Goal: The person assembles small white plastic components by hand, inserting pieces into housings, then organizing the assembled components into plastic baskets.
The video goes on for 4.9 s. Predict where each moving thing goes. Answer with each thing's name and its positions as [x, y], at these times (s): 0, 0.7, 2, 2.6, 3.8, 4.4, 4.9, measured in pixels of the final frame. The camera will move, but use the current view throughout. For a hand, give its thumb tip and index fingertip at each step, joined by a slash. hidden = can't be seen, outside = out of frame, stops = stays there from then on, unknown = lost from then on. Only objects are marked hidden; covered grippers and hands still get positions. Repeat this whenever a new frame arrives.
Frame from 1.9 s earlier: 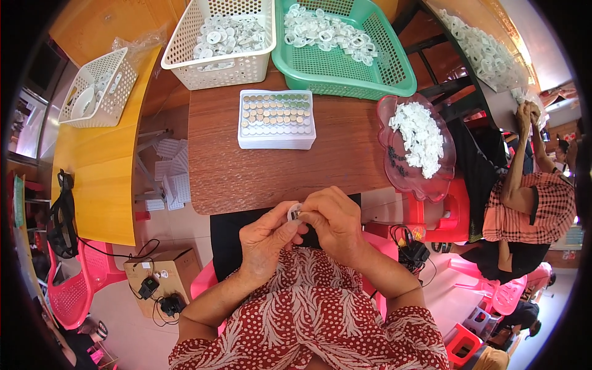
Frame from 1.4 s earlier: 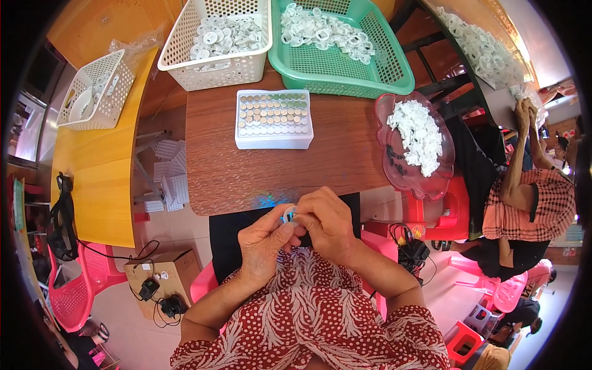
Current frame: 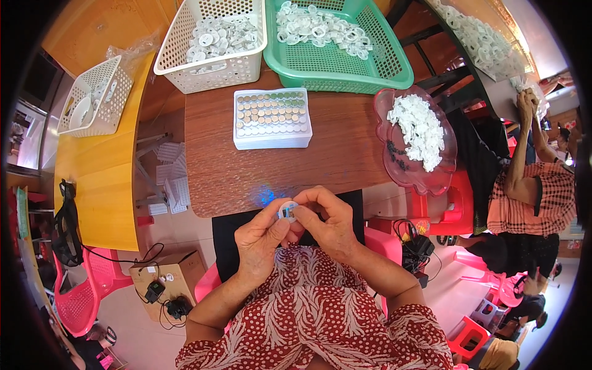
round white plastic housing with batteries: [288, 212] [287, 209] [293, 205] [297, 204] [304, 191] [287, 193] [292, 196]
small white plastic cover: hidden hidden hidden hidden [320, 189] [302, 202] [303, 206]
right hand: [296, 209]/[298, 204] [291, 209]/[296, 204] [303, 207]/[301, 202] [425, 149]/[425, 142] [328, 185]/[326, 180] [313, 203]/[305, 192] [309, 211]/[303, 201]

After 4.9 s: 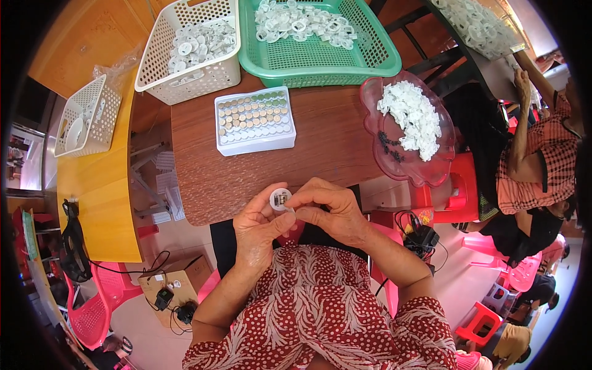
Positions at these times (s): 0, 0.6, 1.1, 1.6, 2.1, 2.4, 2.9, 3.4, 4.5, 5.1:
round white plastic housing with batteries: [280, 199] [282, 205] [288, 210] [287, 213] [287, 215] [286, 213] [286, 217] [285, 218] [283, 221] [280, 216]
small white plastic cover: [291, 209] [294, 221] [302, 209] [290, 213] [291, 215] [292, 217] hidden hidden hidden hidden
left hand: [294, 214]/[283, 185] [294, 225]/[285, 192] [296, 219]/[291, 195] [297, 219]/[296, 199] [295, 222]/[294, 201] [295, 222]/[294, 201] [295, 225]/[295, 203] [292, 223]/[292, 204] [280, 224]/[284, 208] [273, 213]/[277, 200]
right hand: [298, 213]/[291, 204] [298, 221]/[295, 212] [309, 208]/[309, 200] [299, 211]/[301, 207] [297, 213]/[300, 210] [300, 214]/[303, 208] [298, 217]/[297, 211] [295, 228]/[296, 215] [291, 223]/[295, 217] [288, 216]/[290, 211]

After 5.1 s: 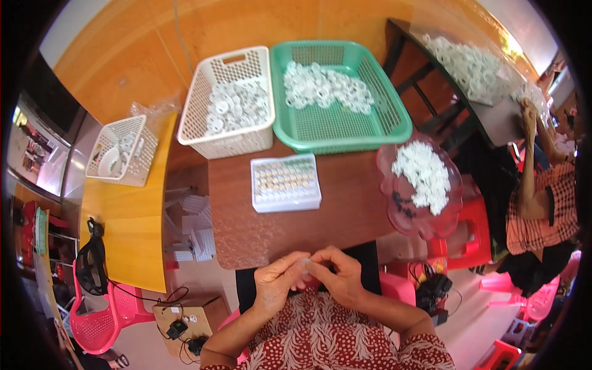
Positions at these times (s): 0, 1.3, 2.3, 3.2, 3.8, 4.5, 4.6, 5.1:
pile of white plastic housings: [326, 89] [327, 91] [327, 119] [332, 118] stops
round white plastic housing: hidden hidden hidden [303, 91] [303, 91] [310, 99] [312, 97] [333, 90]
left hand: [299, 263]/[303, 252] [267, 235]/[263, 219] [273, 235]/[270, 219] stops
right hand: [311, 265]/[314, 261] [298, 97]/[303, 81] [288, 77]/[301, 68] [318, 87]/[304, 89] [310, 96]/[307, 95] [317, 98]/[315, 97] [320, 98]/[317, 96] [341, 92]/[341, 92]

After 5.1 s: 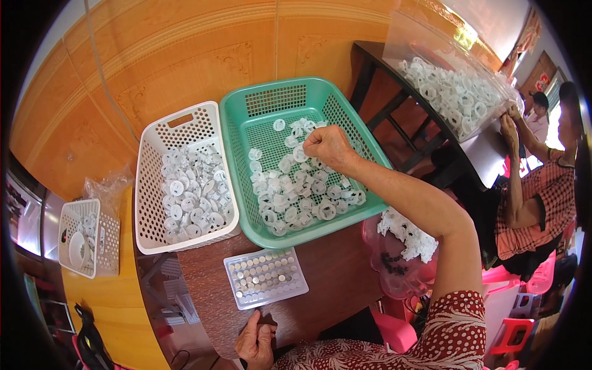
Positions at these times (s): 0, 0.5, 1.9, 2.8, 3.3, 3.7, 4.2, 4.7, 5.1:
round white plastic housing: [301, 154] [350, 281] [337, 280] [328, 276] [328, 276] [325, 276] [322, 278] [326, 278] hidden
round white plastic housing: hidden hidden [284, 166] [321, 213] [338, 264] [332, 272] [330, 275] [332, 276] [332, 281]
left hand: [263, 326]/[256, 312] [307, 314]/[321, 286] [315, 271]/[341, 268] [304, 265]/[330, 262] [304, 263]/[330, 262] [304, 262]/[331, 262] [301, 261]/[332, 263] [307, 263]/[336, 262] [312, 268]/[337, 266]
right hand: [308, 150]/[308, 149] [352, 272]/[349, 268] [289, 158]/[282, 161] [332, 208]/[328, 203] [346, 258]/[341, 252] [343, 262]/[341, 259] [339, 266]/[337, 263] [342, 270]/[337, 264] [337, 277]/[336, 266]

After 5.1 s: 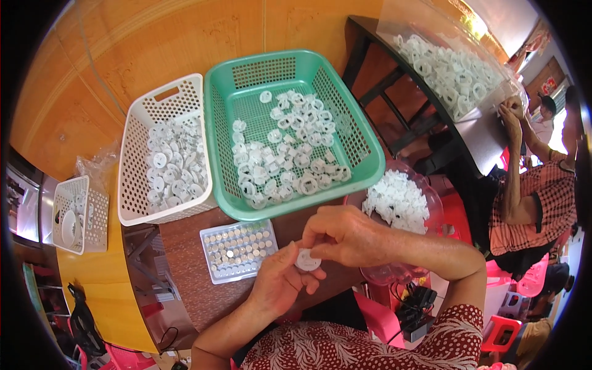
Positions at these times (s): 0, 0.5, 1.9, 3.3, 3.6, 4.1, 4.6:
round white plastic housing: [308, 259] [311, 294] [315, 290] [310, 289] [312, 288] [312, 287] [306, 283]
round white plastic housing: hidden hidden [285, 136] [331, 272] [333, 271] [333, 272] [326, 264]
round white plastic housing: [265, 96] [265, 96] [265, 96] [279, 100] [282, 103] [281, 116] [316, 190]
left hand: [288, 244]/[315, 243] [320, 268]/[339, 269] [327, 264]/[345, 272] [327, 262]/[343, 270] [327, 261]/[343, 268] [325, 263]/[342, 266] [316, 255]/[339, 254]
right hand: [313, 255]/[312, 243] [293, 153]/[294, 152] [289, 131]/[291, 129] [277, 89]/[282, 88] [281, 92]/[281, 94] [283, 107]/[281, 103] [322, 178]/[318, 169]

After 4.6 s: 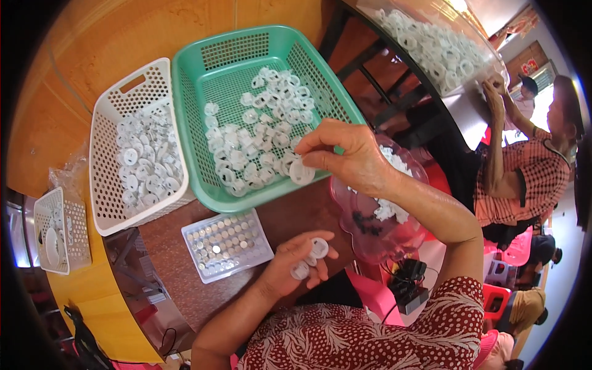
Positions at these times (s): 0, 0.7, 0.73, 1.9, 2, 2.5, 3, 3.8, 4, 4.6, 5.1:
round white plastic housing: [302, 172] [323, 239] [323, 239] [320, 258] [320, 257] [318, 259] [312, 262] hidden hidden hidden hidden
round white plastic housing: [211, 109] [211, 109] [211, 109] [222, 107] [225, 106] [234, 110] [311, 222] [325, 257] [325, 254] [323, 256] hidden
round white plastic housing: [211, 122] [211, 122] [211, 122] [211, 122] [211, 122] [211, 122] [211, 122] [211, 122] [211, 122] [223, 122] [232, 119]
left hand: [307, 240]/[330, 237] [294, 235]/[327, 235] [293, 234]/[328, 235] [322, 249]/[335, 255] [321, 248]/[335, 254] [319, 248]/[334, 253] [310, 243]/[329, 255] [318, 251]/[334, 254] stops
right hand: [308, 159]/[303, 150] [325, 229]/[321, 221] [323, 230]/[320, 223] [222, 103]/[221, 103] [226, 100]/[223, 102] [236, 103]/[230, 104] [315, 213]/[300, 210] [270, 162]/[264, 158] [223, 111]/[228, 103] [225, 115]/[223, 115] [236, 115]/[224, 117]

